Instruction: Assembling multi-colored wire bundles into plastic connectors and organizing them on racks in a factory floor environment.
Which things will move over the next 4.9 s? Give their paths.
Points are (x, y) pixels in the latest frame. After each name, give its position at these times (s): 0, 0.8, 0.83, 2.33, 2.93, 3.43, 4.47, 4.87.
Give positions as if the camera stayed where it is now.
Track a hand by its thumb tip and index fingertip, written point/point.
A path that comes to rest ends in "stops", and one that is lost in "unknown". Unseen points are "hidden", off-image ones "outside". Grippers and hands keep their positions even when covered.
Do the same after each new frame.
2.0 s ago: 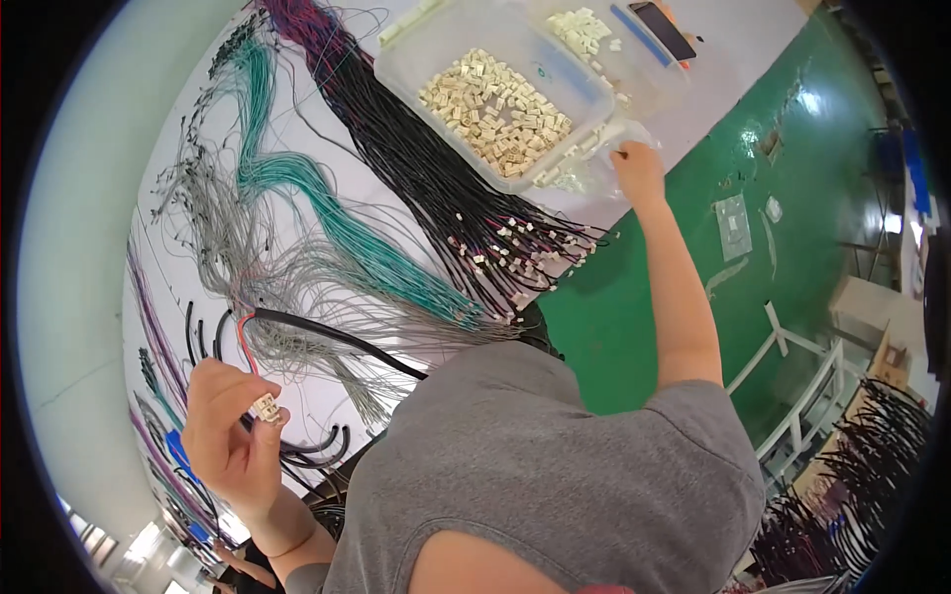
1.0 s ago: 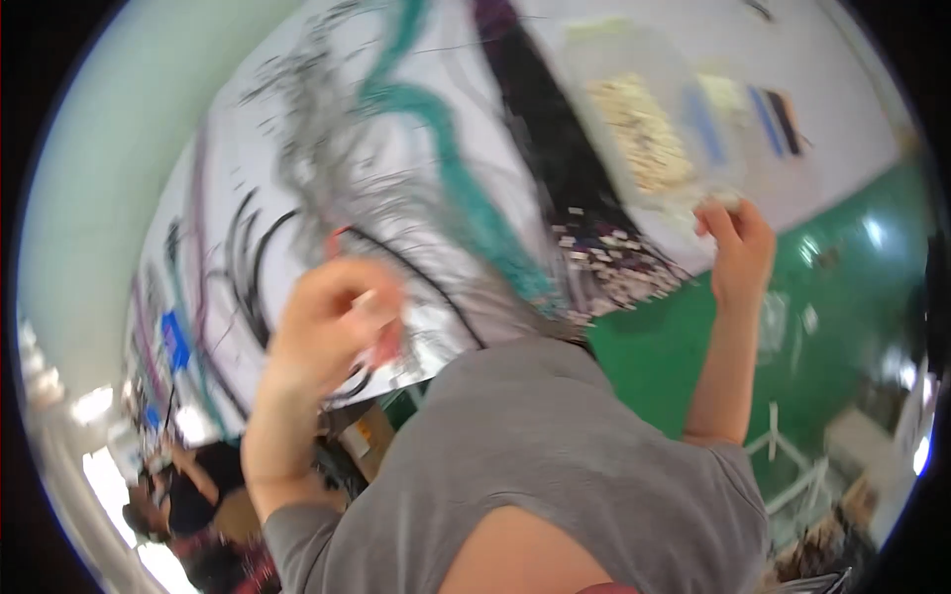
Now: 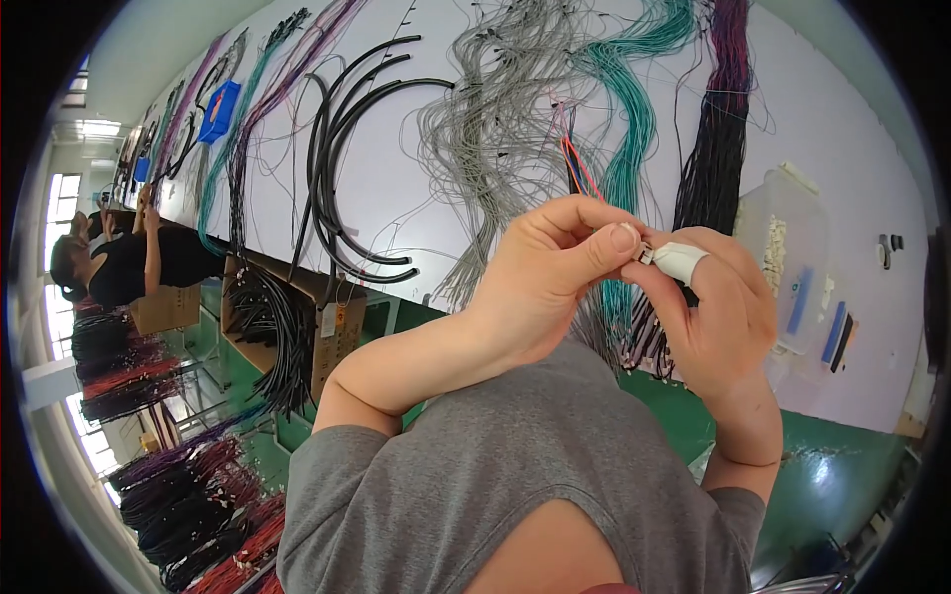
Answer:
black-sleeved multicolored wire harness: (575, 175) (597, 179) (595, 179) (610, 203) (606, 188) (633, 246) (688, 248) (673, 235)
left hand: (620, 229)/(634, 227) (625, 262)/(640, 255) (625, 270)/(640, 261) (609, 291)/(611, 280) (555, 259)/(563, 250) (570, 215)/(572, 221) (648, 199)/(641, 225) (622, 198)/(628, 224)
right hand: (646, 271)/(673, 249) (643, 302)/(676, 267) (642, 309)/(675, 274) (669, 301)/(672, 280) (614, 284)/(637, 261) (639, 242)/(650, 203) (751, 361)/(754, 358) (752, 360)/(754, 362)

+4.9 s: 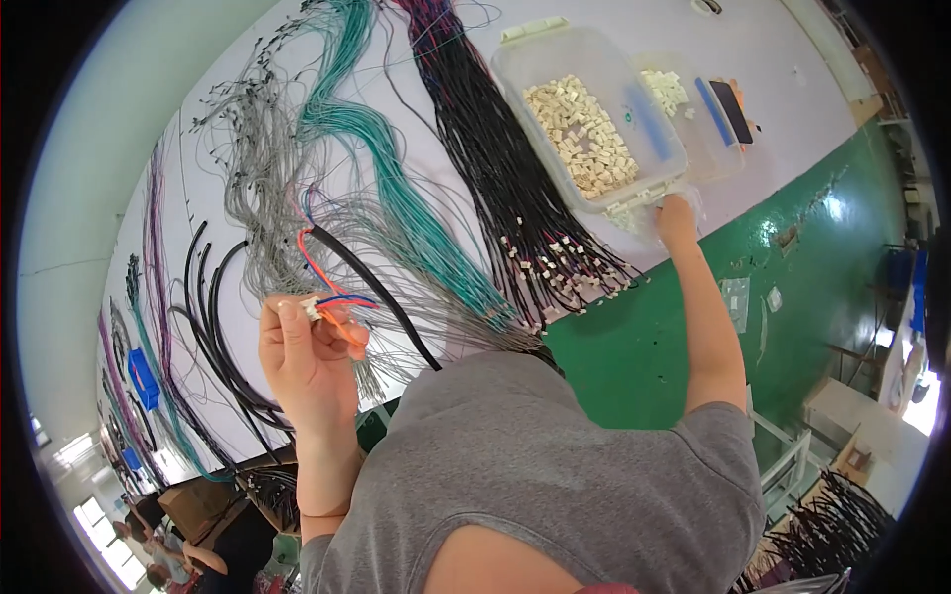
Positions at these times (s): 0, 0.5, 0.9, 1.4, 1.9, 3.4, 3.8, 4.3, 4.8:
black-sleeved multicolored wire harness: (357, 267) (315, 258) (300, 254) (302, 277) (285, 297) (378, 342) (364, 357) (355, 353) (349, 353)
small cream connector locking clip: hidden hidden (392, 283) (375, 291) (355, 339) hidden hidden hidden hidden
left hand: (278, 305)/(307, 310) (306, 281)/(329, 282) (317, 292)/(333, 288) (333, 316)/(351, 304) (343, 356)/(331, 347) (356, 359)/(360, 325) (365, 374)/(360, 354) (334, 362)/(349, 347) (335, 364)/(346, 354)
right hand: (661, 209)/(665, 209) (685, 244)/(685, 243) (388, 293)/(392, 273) (378, 301)/(375, 277) (368, 346)/(363, 326) (396, 313)/(385, 303) (366, 343)/(360, 335) (363, 345)/(362, 338) (355, 347)/(340, 321)

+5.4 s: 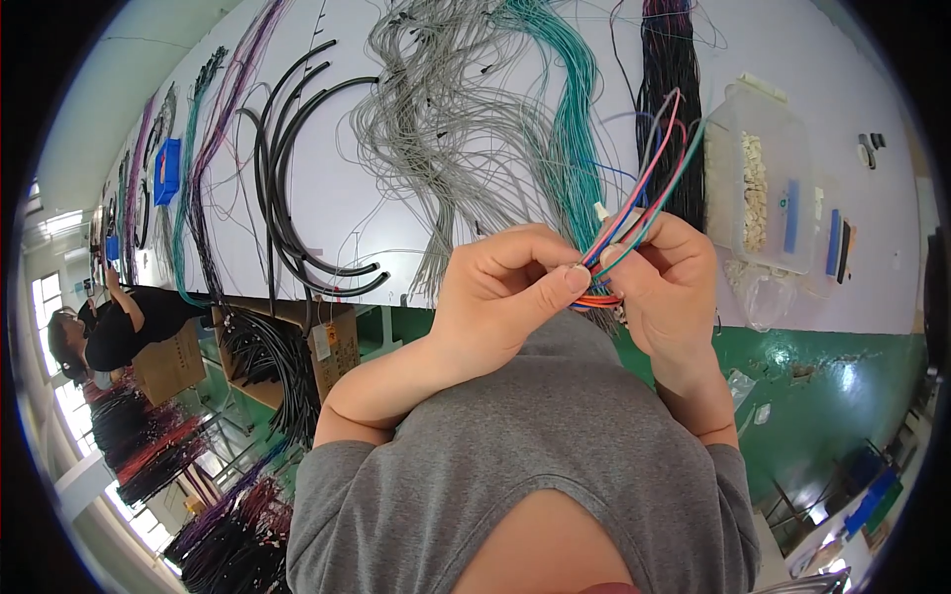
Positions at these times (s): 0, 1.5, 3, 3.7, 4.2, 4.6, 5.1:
black-sleeved multicolored wire harness: (597, 264) (746, 265) (527, 173) (533, 170) (530, 168) (531, 165) (526, 162)
white plastic connector housing: hidden hidden (673, 243) (658, 241) (653, 233) (653, 239) (653, 247)
left hand: (577, 283)/(586, 270) (771, 217)/(773, 214) (592, 247)/(594, 250) (605, 260)/(603, 251) (597, 243)/(596, 243) (591, 239)/(590, 234) (576, 229)/(574, 224)
right hand: (614, 250)/(614, 243) (792, 233)/(795, 236) (654, 258)/(638, 208) (653, 249)/(645, 231) (649, 241)/(645, 223) (671, 216)/(655, 188) (649, 247)/(639, 234)

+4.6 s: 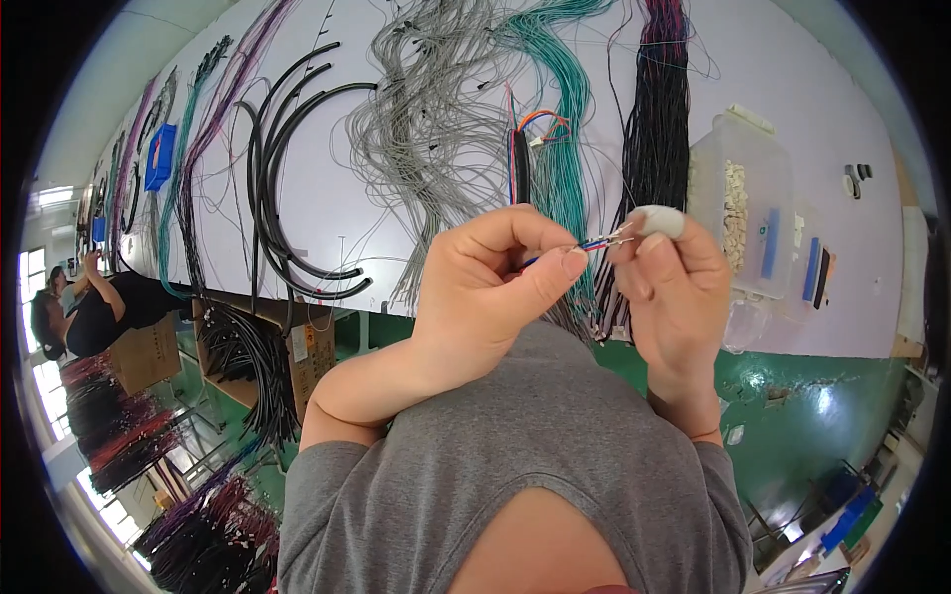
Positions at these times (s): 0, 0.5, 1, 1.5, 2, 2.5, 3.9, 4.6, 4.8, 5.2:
black-sleeved multicolored wire harness: (522, 186) (517, 182) (507, 188) (506, 198) (508, 193) (516, 197) (493, 203) (489, 204) stops
white plastic connector housing: (630, 260) (630, 268) (638, 254) (644, 266) (631, 275) (642, 276) (617, 285) (615, 286) (618, 287) (611, 296)
left hand: (573, 257)/(572, 253) (560, 247)/(558, 243) (568, 284)/(558, 278) (576, 308)/(568, 296) (566, 301)/(562, 294) (572, 310)/(565, 299) (568, 303)/(563, 295) (569, 304)/(567, 295) (568, 304)/(567, 295) (575, 305)/(574, 300)
right hand: (649, 240)/(635, 213) (626, 267)/(618, 255) (664, 255)/(630, 209) (673, 258)/(651, 231) (659, 274)/(622, 237) (674, 241)/(635, 247) (633, 273)/(615, 260) (630, 277)/(607, 268) (631, 274)/(604, 267) (622, 290)/(600, 277)

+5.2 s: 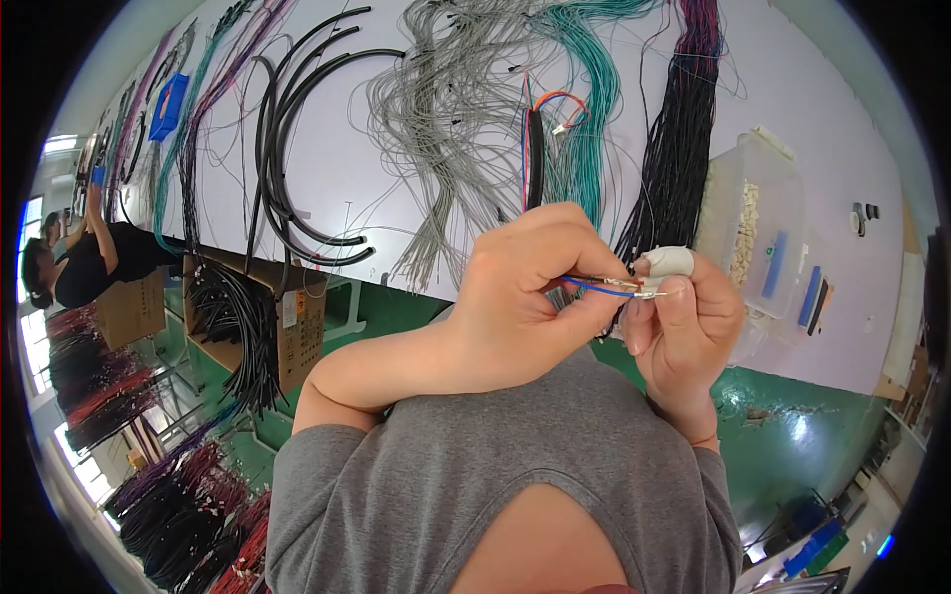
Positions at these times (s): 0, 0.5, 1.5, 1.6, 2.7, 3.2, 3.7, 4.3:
black-sleeved multicolored wire harness: (535, 183) (540, 184) (541, 151) (539, 151) (526, 176) (521, 188) (527, 146) (541, 161)
white plastic connector housing: (649, 288) (658, 284) (667, 256) (668, 257) (671, 271) (655, 279) (652, 287) hidden
left hand: (612, 293)/(614, 287) (622, 288)/(621, 279) (603, 276)/(607, 259) (601, 276)/(605, 258) (600, 283)/(622, 270) (599, 284)/(622, 276) (628, 258)/(637, 234) (653, 298)/(675, 263)
right hand: (661, 284)/(640, 268) (662, 284)/(668, 261) (693, 236)/(687, 227) (695, 236)/(686, 229) (701, 251)/(688, 241) (677, 261)/(677, 250) (648, 298)/(668, 255) (650, 282)/(681, 271)

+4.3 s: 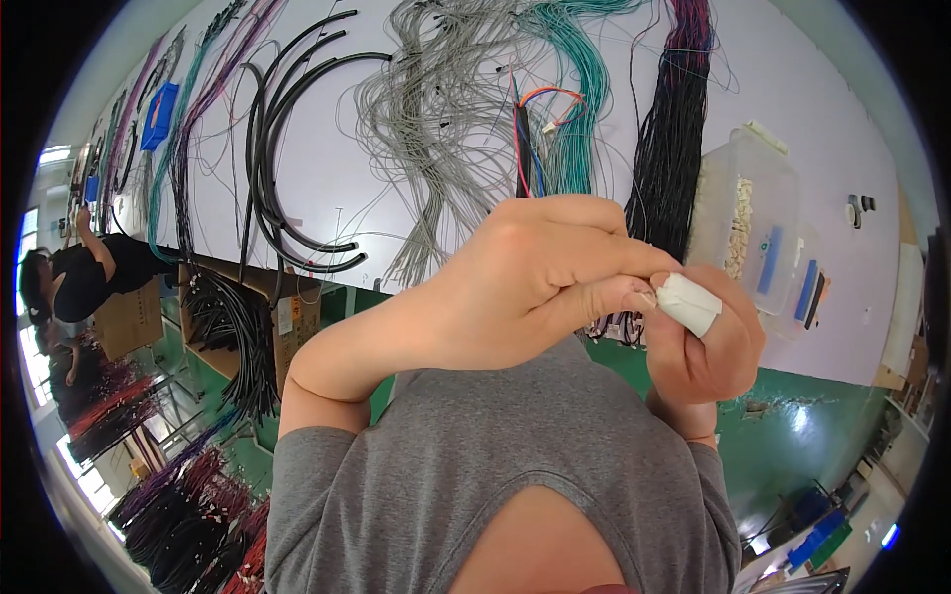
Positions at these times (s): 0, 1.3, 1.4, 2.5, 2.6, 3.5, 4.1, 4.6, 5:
black-sleeved multicolored wire harness: (523, 171) (533, 155) (533, 153) (536, 152) (536, 150) (536, 155) (645, 197) (669, 238) (676, 224)
white plastic connector housing: hidden (658, 266) (667, 259) (673, 260) (670, 256) (666, 259) (664, 235) (663, 220) (669, 215)
left hand: (639, 310)/(663, 273) (589, 275)/(606, 259) (590, 273)/(605, 258) (607, 253)/(608, 249) (602, 248)/(603, 244) (602, 248)/(602, 248) (634, 269)/(655, 247) (667, 234)/(658, 216) (670, 232)/(667, 212)
right hand: (638, 290)/(669, 281) (672, 265)/(674, 246) (678, 261)/(682, 241) (694, 258)/(699, 238) (688, 258)/(695, 240) (686, 262)/(687, 246) (659, 276)/(660, 255) (775, 313)/(776, 314) (755, 301)/(763, 303)

